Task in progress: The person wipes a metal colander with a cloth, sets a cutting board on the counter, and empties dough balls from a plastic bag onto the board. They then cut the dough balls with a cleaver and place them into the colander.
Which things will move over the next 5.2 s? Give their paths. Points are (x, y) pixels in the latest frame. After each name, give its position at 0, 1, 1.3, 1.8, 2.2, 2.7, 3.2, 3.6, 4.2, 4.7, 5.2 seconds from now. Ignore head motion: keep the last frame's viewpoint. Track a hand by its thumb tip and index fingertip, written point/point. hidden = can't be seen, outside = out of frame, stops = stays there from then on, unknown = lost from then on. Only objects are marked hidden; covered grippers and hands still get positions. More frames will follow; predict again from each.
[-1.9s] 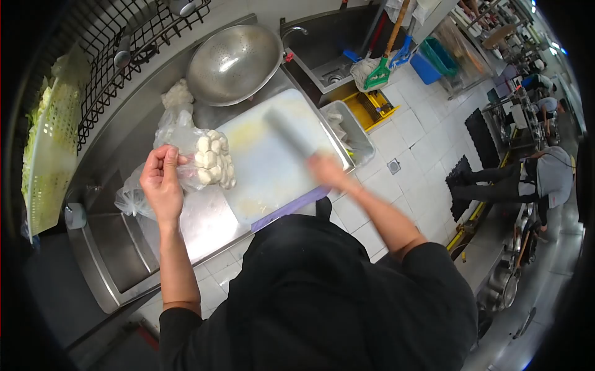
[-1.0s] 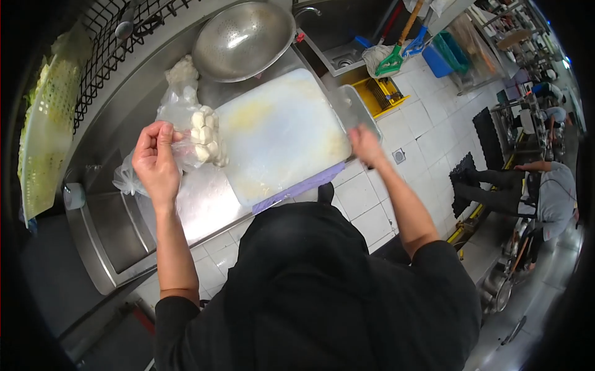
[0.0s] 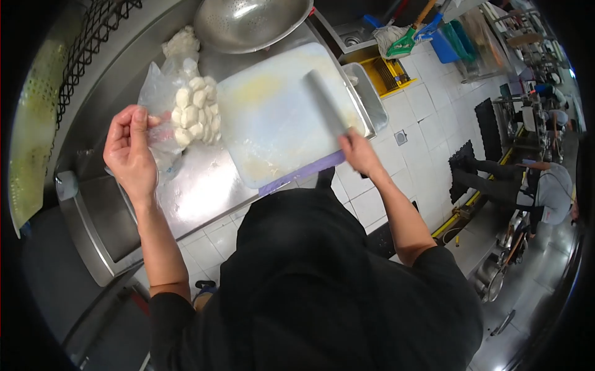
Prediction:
steel cleaver with dark handle: (329, 111) (302, 103) (300, 133) (276, 170) (259, 189) (376, 86) (373, 117) (388, 172) (390, 121) (365, 115) (375, 126)
small clear plastic bag: (178, 109) (190, 117) (213, 88) (204, 93) (219, 79) (265, 63) (283, 92) (278, 106) (280, 99) (284, 100) (285, 99)
bunch of white dough balls: (196, 111) (210, 122) (236, 93) (220, 96) (233, 82) (280, 66) (290, 89) (283, 102) (285, 97) (289, 97) (291, 97)
gray plastic waste bin: (365, 97) (365, 97) (365, 97) (365, 97) (365, 97) (365, 97) (365, 97) (384, 117) (393, 106) (364, 95) (361, 95)
left hand: (141, 111)/(145, 106) (146, 108)/(150, 103) (167, 76)/(171, 73) (173, 73)/(176, 70) (196, 52)/(199, 50) (227, 44)/(229, 44) (241, 95)/(241, 93) (241, 110)/(242, 115) (256, 107)/(248, 105) (265, 118)/(254, 111) (264, 118)/(256, 109)
right hand: (332, 145)/(337, 142) (312, 140)/(316, 136) (322, 159)/(326, 154) (308, 194)/(308, 186) (290, 207)/(291, 201) (378, 111)/(383, 111) (378, 127)/(382, 137) (392, 180)/(397, 188) (394, 131)/(400, 138) (369, 129)/(374, 137) (379, 150)/(381, 143)

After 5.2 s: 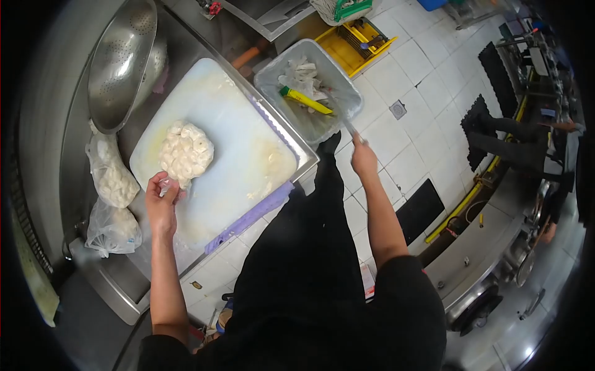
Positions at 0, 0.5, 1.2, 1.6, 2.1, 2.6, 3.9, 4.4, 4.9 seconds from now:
steel cleaver with dark handle: (345, 120) (395, 180) (252, 200) (193, 266) (341, 117) (356, 104) (227, 209) (199, 119) (204, 122)
small clear plastic bag: (184, 155) (180, 160) (181, 142) (181, 143) (181, 143) (181, 143) (157, 190) (166, 181) (156, 201)
bunch of white dough balls: (187, 151) (181, 155) (183, 140) (185, 144) (185, 144) (185, 144) (185, 144) (189, 160) (188, 172)
left hand: (174, 182)/(167, 173) (163, 190)/(159, 183) (149, 160)/(150, 155) (96, 210)/(96, 201) (267, 259)/(270, 254) (241, 259)/(245, 248) (167, 194)/(168, 197) (167, 134)/(162, 129) (176, 142)/(173, 138)
right hand: (356, 151)/(358, 140) (394, 202)/(398, 187) (276, 224)/(285, 235) (214, 276)/(225, 284) (355, 155)/(353, 172) (367, 140)/(372, 132) (264, 246)/(274, 239) (231, 144)/(233, 123) (191, 158)/(203, 158)

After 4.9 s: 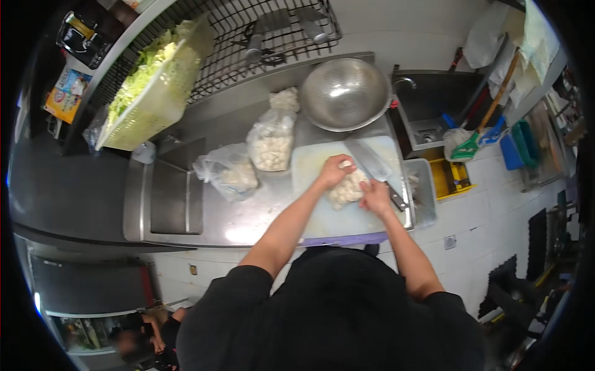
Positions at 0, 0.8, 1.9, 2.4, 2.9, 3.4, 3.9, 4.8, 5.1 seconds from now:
small clear plastic bag: (348, 186) (346, 182) (350, 164) (362, 152) (439, 170) (417, 197) stops
bunch of white dough balls: (348, 188) (345, 190) (342, 189) (346, 183) (346, 181) (348, 184) (347, 186) (337, 183) (334, 184)
left hand: (355, 168)/(352, 164) (352, 158)/(352, 158) (339, 157)/(345, 156) (339, 156)/(337, 149) (363, 176)/(359, 157) (366, 178)/(357, 166) (366, 176)/(356, 169) (336, 174)/(334, 156) (335, 173)/(335, 163)
right hand: (360, 183)/(361, 188) (355, 176)/(359, 174) (357, 170)/(353, 165) (375, 154)/(373, 148) (445, 178)/(443, 176) (422, 177)/(426, 171) (385, 193)/(388, 177) (342, 181)/(345, 163) (340, 188)/(344, 170)

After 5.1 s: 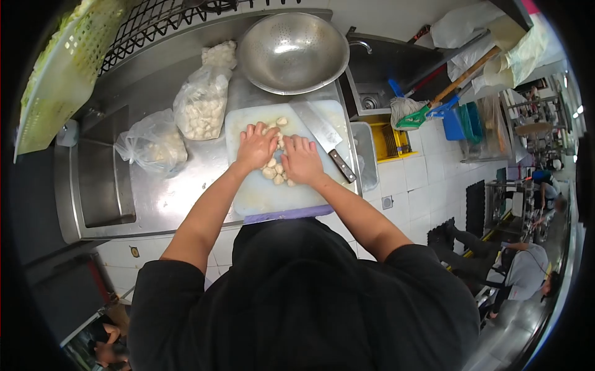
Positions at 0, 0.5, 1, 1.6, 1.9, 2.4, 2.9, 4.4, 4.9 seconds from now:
steel cleaver with dark handle: (324, 135) (324, 135) (323, 132) (327, 135) (320, 142) (316, 155) stops
bunch of white dough balls: (276, 153) (279, 155) (286, 155) (286, 156) (291, 157) (290, 163) stops
left hand: (276, 141)/(276, 129) (269, 136)/(269, 119) (273, 140)/(271, 124) (274, 144)/(269, 125) (292, 148)/(283, 122) (297, 150)/(296, 130) (303, 156)/(300, 140) (304, 157)/(304, 150) (304, 157)/(305, 151)
right hand: (283, 158)/(287, 137) (286, 159)/(291, 141) (332, 150)/(340, 141) (335, 160)/(345, 155) (333, 171)/(341, 170) (332, 185)/(334, 185) (326, 182)/(332, 186) (331, 188)/(336, 187) (325, 186)/(330, 186)

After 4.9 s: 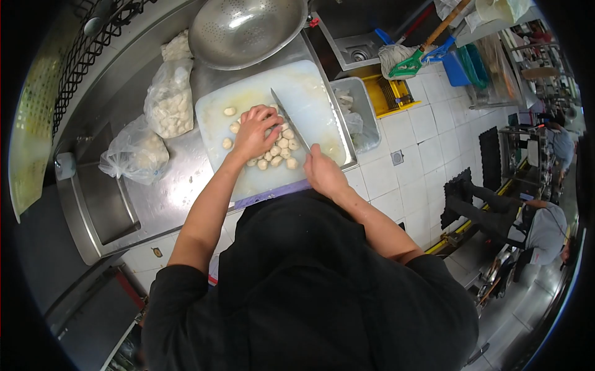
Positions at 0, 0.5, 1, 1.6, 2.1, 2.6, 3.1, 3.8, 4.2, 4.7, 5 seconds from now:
steel cleaver with dark handle: (292, 123) (293, 127) (287, 125) (286, 124) (276, 109) (292, 122) (290, 131) (285, 132) (282, 137) (278, 136) (274, 128)
left hand: (279, 130)/(279, 123) (278, 130)/(279, 123) (280, 131)/(278, 124) (282, 133)/(276, 124) (280, 132)/(276, 123) (273, 130)/(271, 118) (273, 139)/(267, 123) stops
right hand: (307, 158)/(314, 156) (313, 161)/(320, 160) (306, 167)/(313, 162) (303, 164)/(309, 159) (293, 145)/(298, 140) (311, 151)/(316, 149) (309, 159)/(314, 158) (300, 163)/(306, 162) (300, 174)/(307, 172) (293, 177)/(298, 172) (288, 166)/(294, 160)

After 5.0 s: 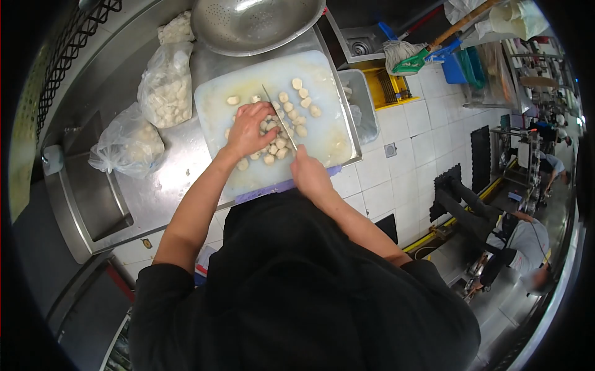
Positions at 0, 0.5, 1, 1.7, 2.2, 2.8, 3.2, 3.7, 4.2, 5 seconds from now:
steel cleaver with dark handle: (282, 121) (291, 100) (292, 123) (312, 119) (294, 129) (288, 125) (285, 124) (281, 127) (283, 115) (275, 131)
left hand: (276, 130)/(273, 115) (286, 129)/(282, 116) (284, 152)/(282, 143) (297, 136)/(292, 127) (271, 126)/(268, 112) (276, 137)/(272, 124) (275, 135)/(270, 124) (273, 135)/(270, 124) (270, 125)/(265, 114) (254, 125)/(250, 117)
right hand: (295, 161)/(301, 155) (307, 131)/(312, 130) (310, 153)/(315, 155) (326, 153)/(331, 156) (314, 157)/(319, 157) (309, 155)/(315, 154) (305, 156)/(312, 154) (300, 161)/(306, 156) (304, 144)/(308, 142) (297, 159)/(303, 157)

